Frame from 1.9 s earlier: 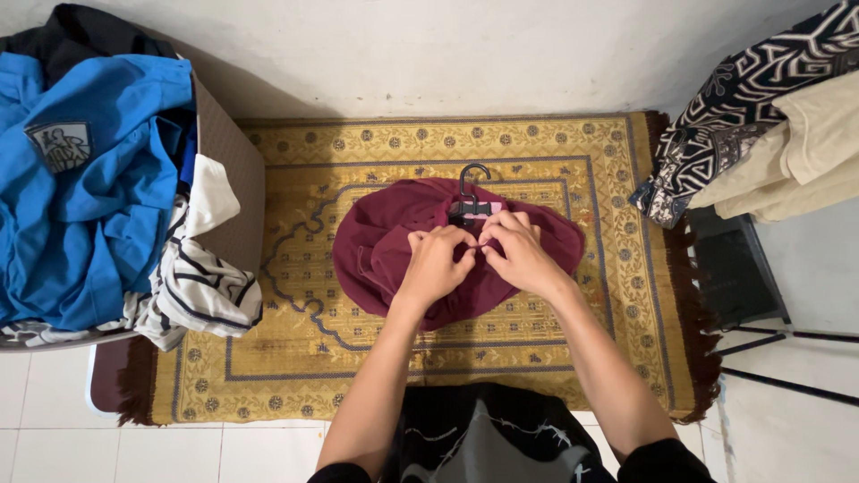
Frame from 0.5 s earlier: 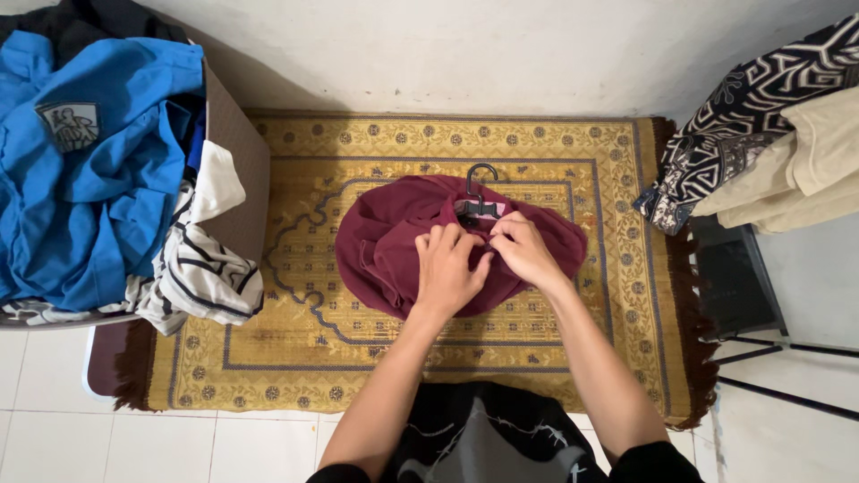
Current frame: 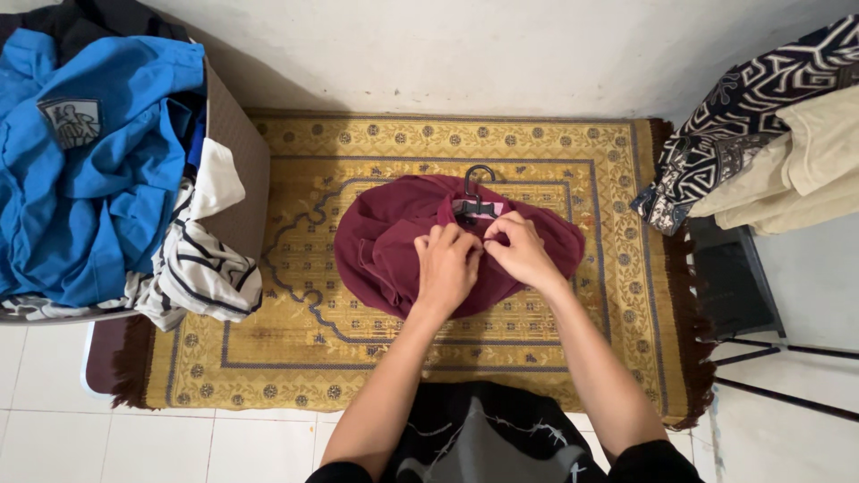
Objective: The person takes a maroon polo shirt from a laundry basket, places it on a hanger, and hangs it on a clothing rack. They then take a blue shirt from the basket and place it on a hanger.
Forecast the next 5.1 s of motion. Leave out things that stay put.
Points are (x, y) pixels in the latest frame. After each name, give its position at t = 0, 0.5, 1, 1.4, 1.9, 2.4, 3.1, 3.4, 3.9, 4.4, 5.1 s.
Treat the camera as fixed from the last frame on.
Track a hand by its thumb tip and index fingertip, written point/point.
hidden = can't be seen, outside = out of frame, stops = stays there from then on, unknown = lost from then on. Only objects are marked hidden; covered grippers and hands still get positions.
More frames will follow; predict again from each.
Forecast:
maroon polo shirt: (392, 246) (464, 268) (458, 268) (464, 277) (469, 303) (482, 310) (455, 333) (467, 357) (474, 361) (459, 362) (448, 385)
black plastic hanger: (474, 207) (474, 208) (480, 206) (489, 204) (497, 241) (553, 234) (505, 246) (458, 297) (479, 316) (439, 300) (431, 341)
left hand: (478, 253)/(478, 247) (430, 226)/(423, 211) (424, 234)/(422, 222) (426, 232)/(423, 219) (428, 271)/(420, 257) (369, 286)/(365, 281) (274, 302)/(271, 284) (438, 328)/(416, 298) (458, 310)/(452, 298) (426, 300)/(414, 285) (382, 345)/(375, 307)
right hand: (488, 245)/(490, 241) (511, 207)/(509, 195) (506, 226)/(509, 210) (525, 232)/(539, 216) (541, 243)/(545, 234) (604, 252)/(613, 238) (565, 252)/(573, 234) (520, 284)/(523, 269) (517, 303)/(522, 282) (543, 279)/(546, 273) (580, 340)/(586, 332)

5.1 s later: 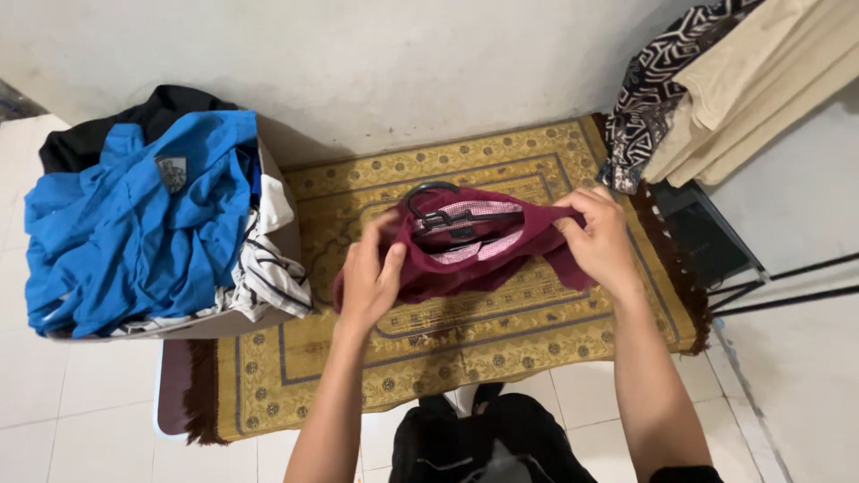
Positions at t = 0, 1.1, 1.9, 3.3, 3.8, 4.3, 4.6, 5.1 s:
maroon polo shirt: (463, 272) (644, 380) (679, 443) outside outside (651, 482) (589, 469) (580, 473)
black plastic hanger: (440, 219) (614, 324) (586, 365) (689, 414) (698, 413) (755, 409) (683, 385) (632, 394)
left hand: (406, 241)/(396, 217) (561, 388)/(560, 382) (527, 422)/(526, 415) (592, 451)/(583, 440) outside/(565, 455) (447, 443)/(455, 435) (418, 478)/(413, 472) (430, 481)/(420, 470)
right hand: (554, 218)/(555, 209) (765, 301)/(771, 283) (791, 378)/(793, 358) (751, 445)/(768, 437) (694, 422)/(710, 417) (751, 416)/(766, 412) (676, 393)/(680, 384) (630, 399)/(636, 391)

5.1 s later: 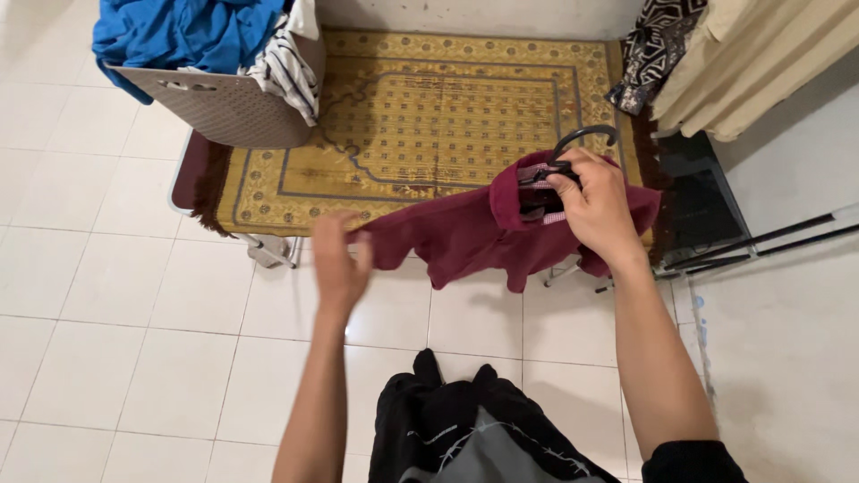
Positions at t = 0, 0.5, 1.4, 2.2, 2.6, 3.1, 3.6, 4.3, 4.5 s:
maroon polo shirt: (490, 239) (492, 253) (503, 266) (520, 278) (518, 257) (547, 253) (533, 284) (529, 275) (517, 267)
black plastic hanger: (553, 170) (548, 186) (518, 208) (504, 214) (475, 195) (481, 196) (550, 224) (591, 224) (596, 221)
left hand: (365, 231)/(358, 214) (411, 223)/(406, 218) (464, 234)/(462, 218) (491, 223)/(484, 215) (467, 203)/(461, 201) (471, 202)/(470, 195) (539, 232)/(530, 226) (438, 246)/(432, 241) (430, 239)/(425, 229)
right hand: (549, 174)/(557, 170) (545, 191)/(551, 190) (530, 213)/(527, 211) (560, 231)/(565, 220) (608, 250)/(611, 234) (668, 249)/(669, 249) (551, 249)/(565, 220) (600, 223)/(602, 223) (599, 220)/(606, 219)

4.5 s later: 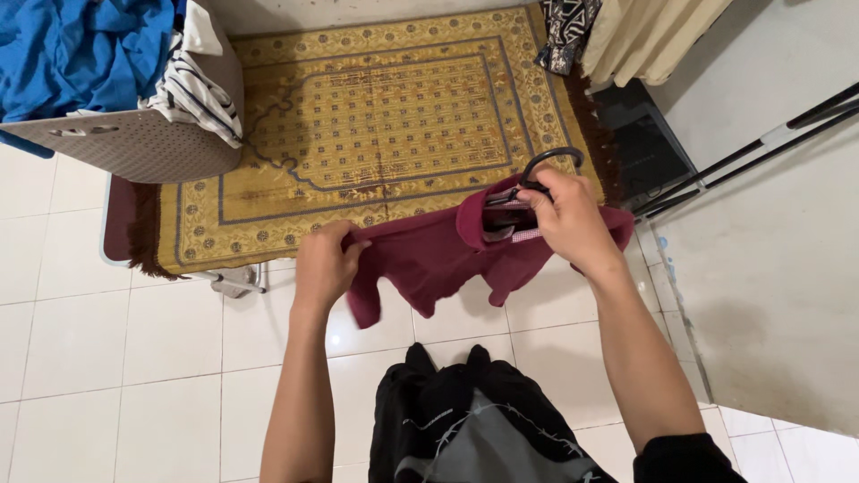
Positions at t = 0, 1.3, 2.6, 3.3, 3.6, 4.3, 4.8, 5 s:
maroon polo shirt: (456, 252) (532, 245) (759, 90) outside outside outside stops
black plastic hanger: (521, 192) (529, 181) outside outside outside outside outside outside
left hand: (368, 241)/(361, 232) (450, 211)/(445, 202) (717, 31)/(711, 27) outside outside outside outside outside
right hand: (523, 191)/(530, 188) (641, 207)/(635, 198) outside outside outside outside outside outside

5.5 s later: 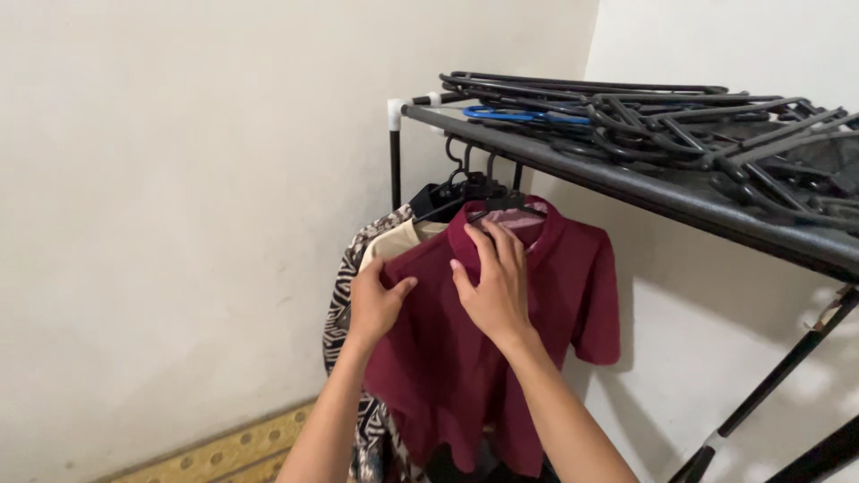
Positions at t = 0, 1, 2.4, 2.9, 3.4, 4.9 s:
maroon polo shirt: (456, 335) (409, 371) (476, 361) (483, 355) (483, 366) (463, 360)
black and white patterned shirt: (344, 295) (344, 295) (351, 314) (348, 309) (350, 314) (337, 331)
left hand: (413, 280)/(400, 265) (360, 369)/(352, 362) (351, 339)/(347, 332) (367, 329)/(358, 330) (348, 332)/(345, 323) (307, 371)/(309, 358)
right hand: (457, 263)/(471, 226) (427, 310)/(431, 269) (395, 330)/(376, 308) (399, 333)/(388, 322) (393, 332)/(387, 325) (374, 329)/(368, 307)

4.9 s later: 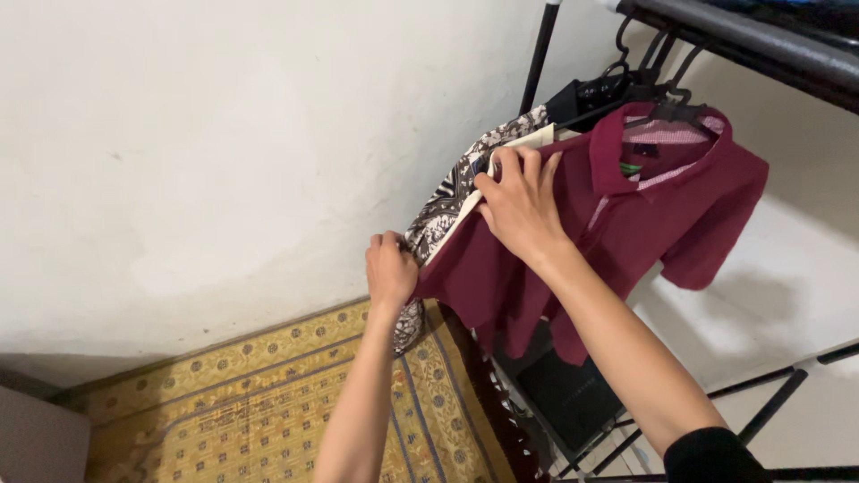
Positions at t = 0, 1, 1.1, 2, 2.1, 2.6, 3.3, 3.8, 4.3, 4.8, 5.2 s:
maroon polo shirt: (597, 241) (565, 237) (564, 238) (623, 231) stops
black and white patterned shirt: (443, 208) (468, 189) stops
bunch of black hangers: (812, 13) (812, 13) (812, 13) (812, 13) (812, 13) (812, 13) outside outside outside outside outside
left hand: (399, 249)/(398, 236) (453, 204)/(449, 201) (450, 207)/(447, 200) (694, 284)/(701, 275) (746, 297)/(763, 287) outside outside outside outside outside outside
right hand: (484, 207)/(478, 182) (588, 192)/(596, 146) (587, 195)/(594, 145) (753, 247)/(765, 223) (830, 254)/(850, 231) outside outside outside outside outside outside

